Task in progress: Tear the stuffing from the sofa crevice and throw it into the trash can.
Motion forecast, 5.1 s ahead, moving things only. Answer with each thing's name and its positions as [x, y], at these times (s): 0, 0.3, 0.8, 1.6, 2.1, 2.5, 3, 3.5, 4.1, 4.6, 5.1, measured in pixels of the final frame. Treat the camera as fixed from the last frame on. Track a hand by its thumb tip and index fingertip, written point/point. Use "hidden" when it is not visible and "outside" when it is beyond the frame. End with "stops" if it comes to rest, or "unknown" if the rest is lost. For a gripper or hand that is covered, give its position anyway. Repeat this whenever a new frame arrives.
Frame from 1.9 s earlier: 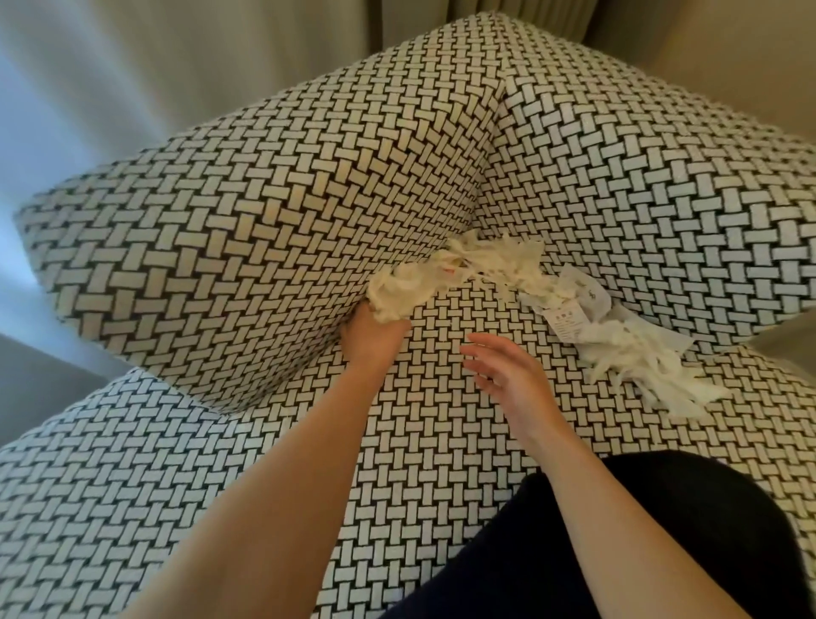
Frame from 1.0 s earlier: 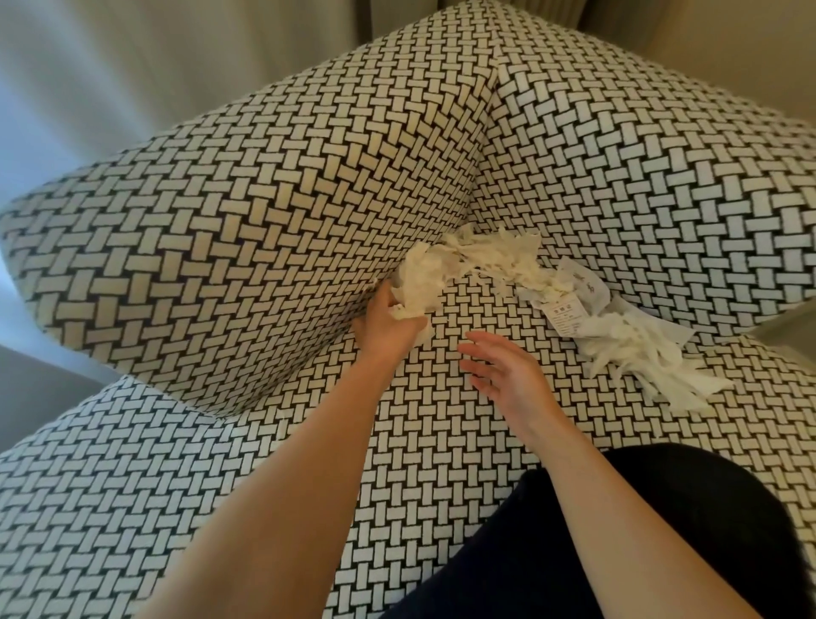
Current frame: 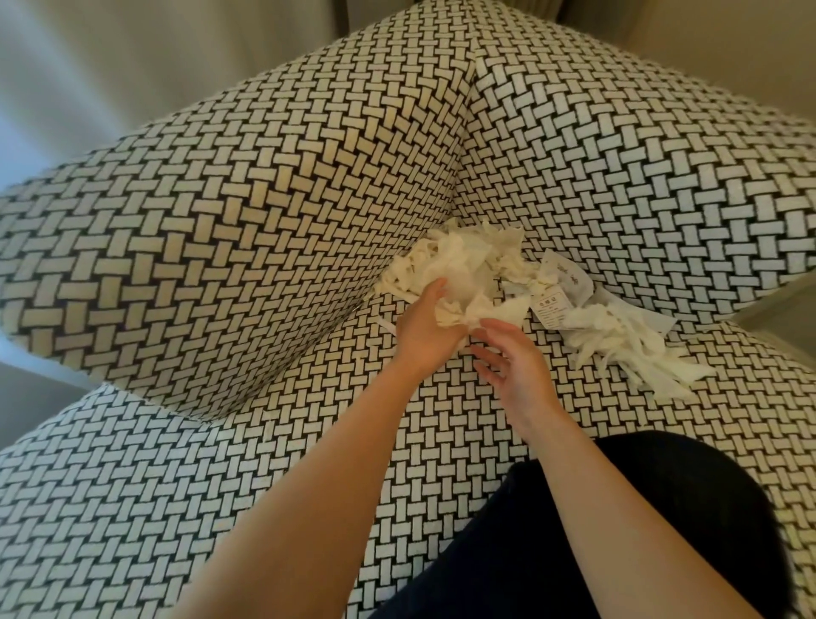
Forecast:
crumpled white tissue: [454, 306] [442, 326] [449, 339] [474, 351] [451, 378] [509, 326] [808, 367] outside outside outside hidden
small torn tissue scrap: hidden hidden [416, 364] [409, 375] [410, 402] [418, 329] [745, 317] outside hidden hidden hidden
large crumpled white tissue sheet: [462, 265] [443, 297] stops
left hand: [471, 322]/[445, 275] [443, 345]/[432, 299] [410, 364]/[411, 337] [403, 358]/[406, 338] [405, 397]/[414, 386] [429, 344]/[429, 305] [763, 357]/[744, 330] outside outside outside [689, 256]/[690, 246]
right hand: [483, 328]/[476, 318] [451, 349]/[458, 313] [464, 359]/[468, 336] [485, 361]/[496, 336] [475, 380]/[471, 365] [541, 348]/[539, 332] outside outside outside outside [699, 340]/[684, 325]

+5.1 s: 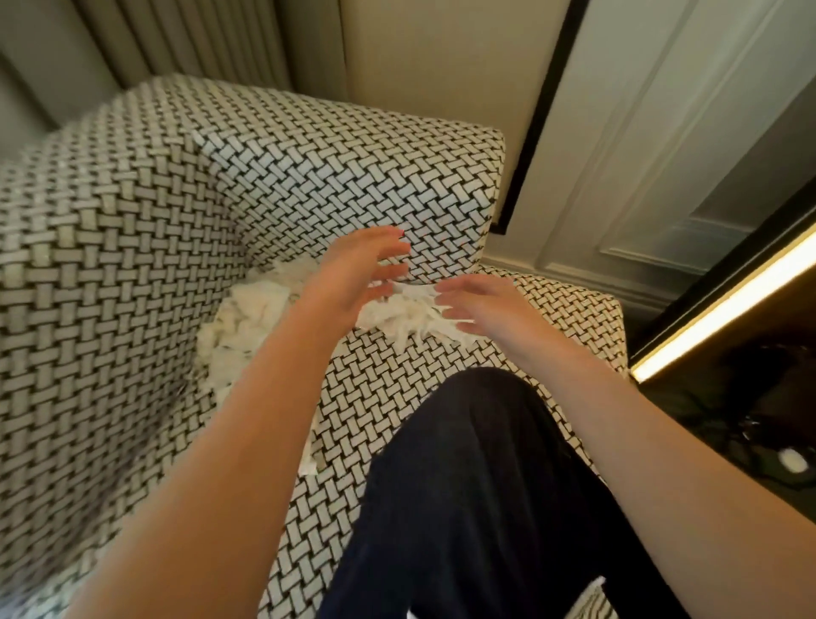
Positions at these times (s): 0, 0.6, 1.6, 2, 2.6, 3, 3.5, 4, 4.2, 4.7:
folded square of white tissue: [288, 417] [288, 417] [331, 401] [329, 378] [330, 374] [335, 368] [336, 361] [402, 314] [488, 293] [680, 393]
ragged flat tissue scrap: [290, 454] [290, 454] [348, 455] [292, 432] [260, 370] [250, 360] [248, 343] hidden hidden hidden
large crumpled white tissue sheet: [245, 334] [245, 334] [245, 334] [245, 334] [245, 334] [283, 351] [280, 338] [349, 302] [425, 274] [631, 351]
left hand: [399, 238]/[404, 230] [225, 401]/[214, 377] [333, 445]/[308, 401] [262, 419]/[267, 410] [243, 372]/[240, 370] [249, 362]/[232, 354] [238, 345]/[236, 326] [324, 308]/[319, 284] [399, 287]/[397, 258] [615, 351]/[613, 325]
right hand: [438, 294]/[429, 287] [289, 427]/[270, 381] [339, 387]/[316, 382] [342, 368]/[326, 355] [343, 366]/[329, 349] [348, 361]/[339, 341] [351, 359]/[347, 334] [424, 310]/[417, 290] [511, 293]/[512, 271] [706, 393]/[705, 382]

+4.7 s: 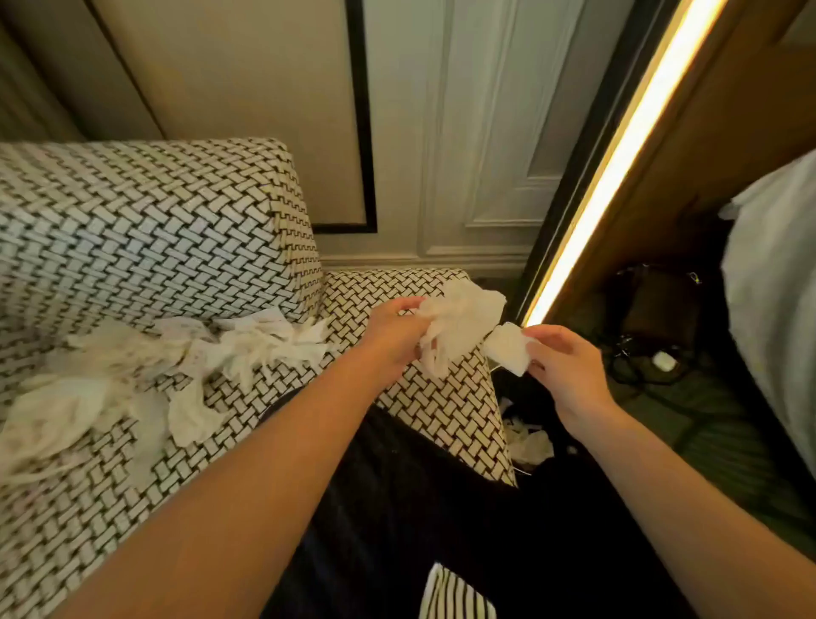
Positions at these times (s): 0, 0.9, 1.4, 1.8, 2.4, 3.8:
folded square of white tissue: [509, 347] [562, 382] hidden hidden hidden hidden
large crumpled white tissue sheet: [456, 322] [538, 378] [564, 371] [564, 371] [543, 378] hidden
left hand: [436, 327]/[432, 303] [532, 382]/[521, 351] [529, 373]/[515, 350] [547, 343]/[532, 345] [526, 346]/[523, 351] [29, 485]/[53, 471]
right hand: [525, 341]/[520, 331] [551, 380]/[548, 368] [595, 382]/[599, 376] [586, 387]/[589, 380] [565, 383]/[567, 388] [115, 413]/[104, 384]

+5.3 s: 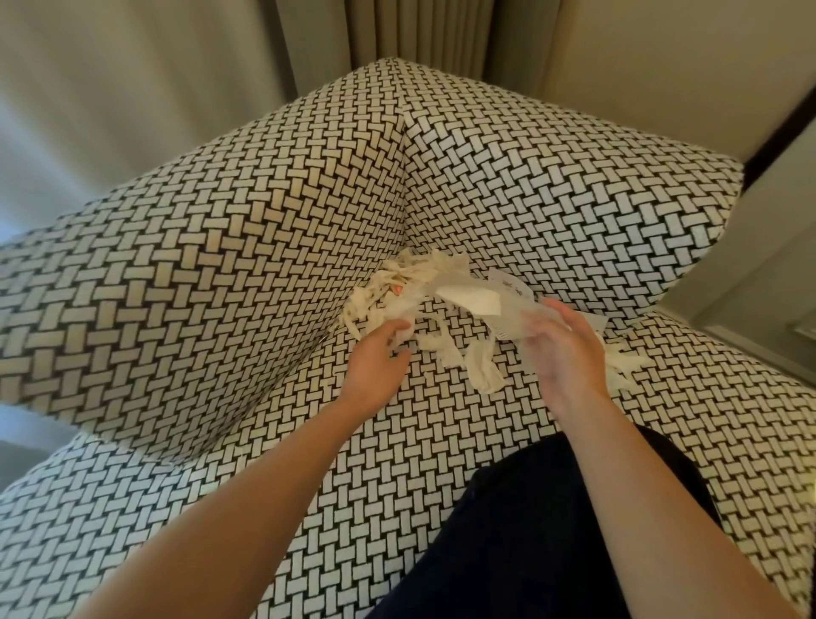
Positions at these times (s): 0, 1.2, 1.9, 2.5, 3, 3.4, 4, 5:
translucent white paper sheet: [491, 306] [809, 372] outside outside outside hidden hidden hidden
thin torn white tissue: [404, 310] [644, 325] outside outside outside hidden hidden hidden
left hand: [407, 345]/[408, 319] [644, 311]/[643, 298] outside outside outside [796, 537]/[795, 524] outside outside
right hand: [524, 320]/[541, 297] outside outside outside outside outside outside outside

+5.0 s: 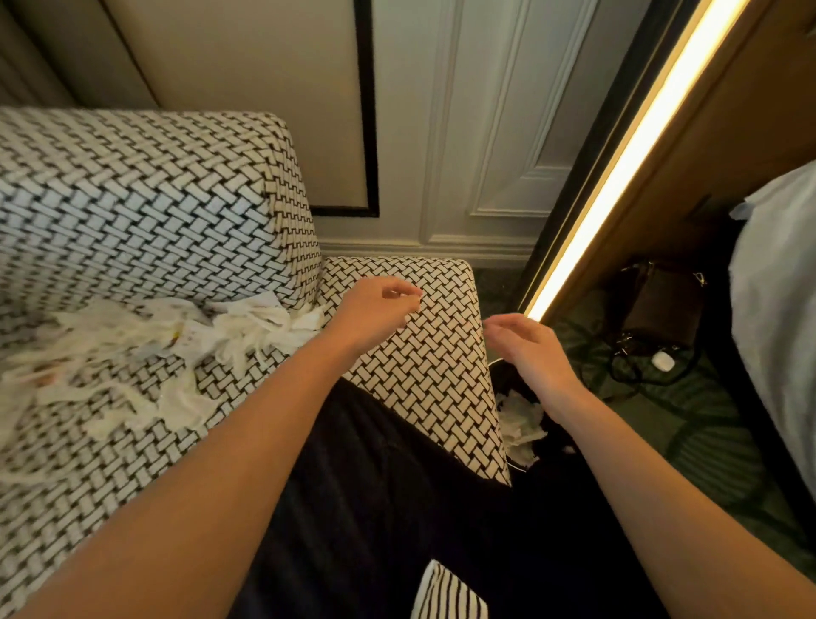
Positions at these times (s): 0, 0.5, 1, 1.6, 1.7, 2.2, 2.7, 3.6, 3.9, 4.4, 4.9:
bunch of white tissue strips: [181, 403] [181, 403] [181, 403] [155, 402] [160, 398] [132, 367] [138, 348] [155, 365] [140, 374] [152, 369] [141, 375]
clump of shredded tissue: [19, 389] [19, 389] [19, 389] [19, 389] [19, 389] [19, 389] [6, 417] [22, 405] [22, 404] [32, 406] [39, 382]
left hand: [423, 296]/[429, 286] [154, 310]/[165, 301] [42, 428]/[54, 415] [148, 420]/[131, 404] [146, 419]/[142, 405] [78, 444]/[84, 415] [48, 465]/outside [24, 425]/outside [27, 430]/outside [35, 427]/[7, 443] [40, 431]/[4, 410]
right hand: [487, 323]/[478, 318] [208, 333]/[199, 334] [142, 390]/[129, 376] [136, 433]/[141, 408] [136, 427]/[139, 404] [109, 382]/[95, 360] [132, 344]/[109, 336] [144, 352]/[137, 357] [141, 359]/[135, 367] [141, 356]/[152, 368] [136, 361]/[115, 370]

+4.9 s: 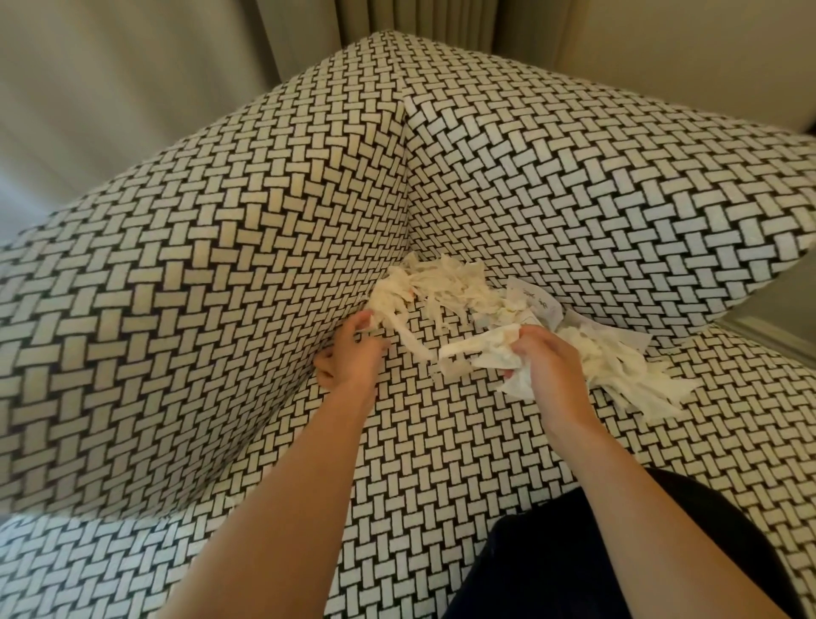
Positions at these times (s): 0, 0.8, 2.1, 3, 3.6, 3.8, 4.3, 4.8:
bunch of white tissue strips: [495, 352] [498, 349] [545, 354] [594, 378] outside outside outside outside
long white tissue strip: hidden hidden [421, 311] [457, 223] outside outside outside outside
clump of shredded tissue: [390, 297] [423, 280] hidden [422, 346] [422, 346] [422, 346] hidden hidden
left hand: [383, 341]/[371, 311] [423, 309]/[401, 276] [444, 344]/[441, 330] [459, 218]/[465, 219] outside outside outside outside
right hand: [511, 343]/[496, 345] [516, 340]/[506, 339] [561, 331]/[554, 324] [610, 351]/[600, 338] outside outside outside outside

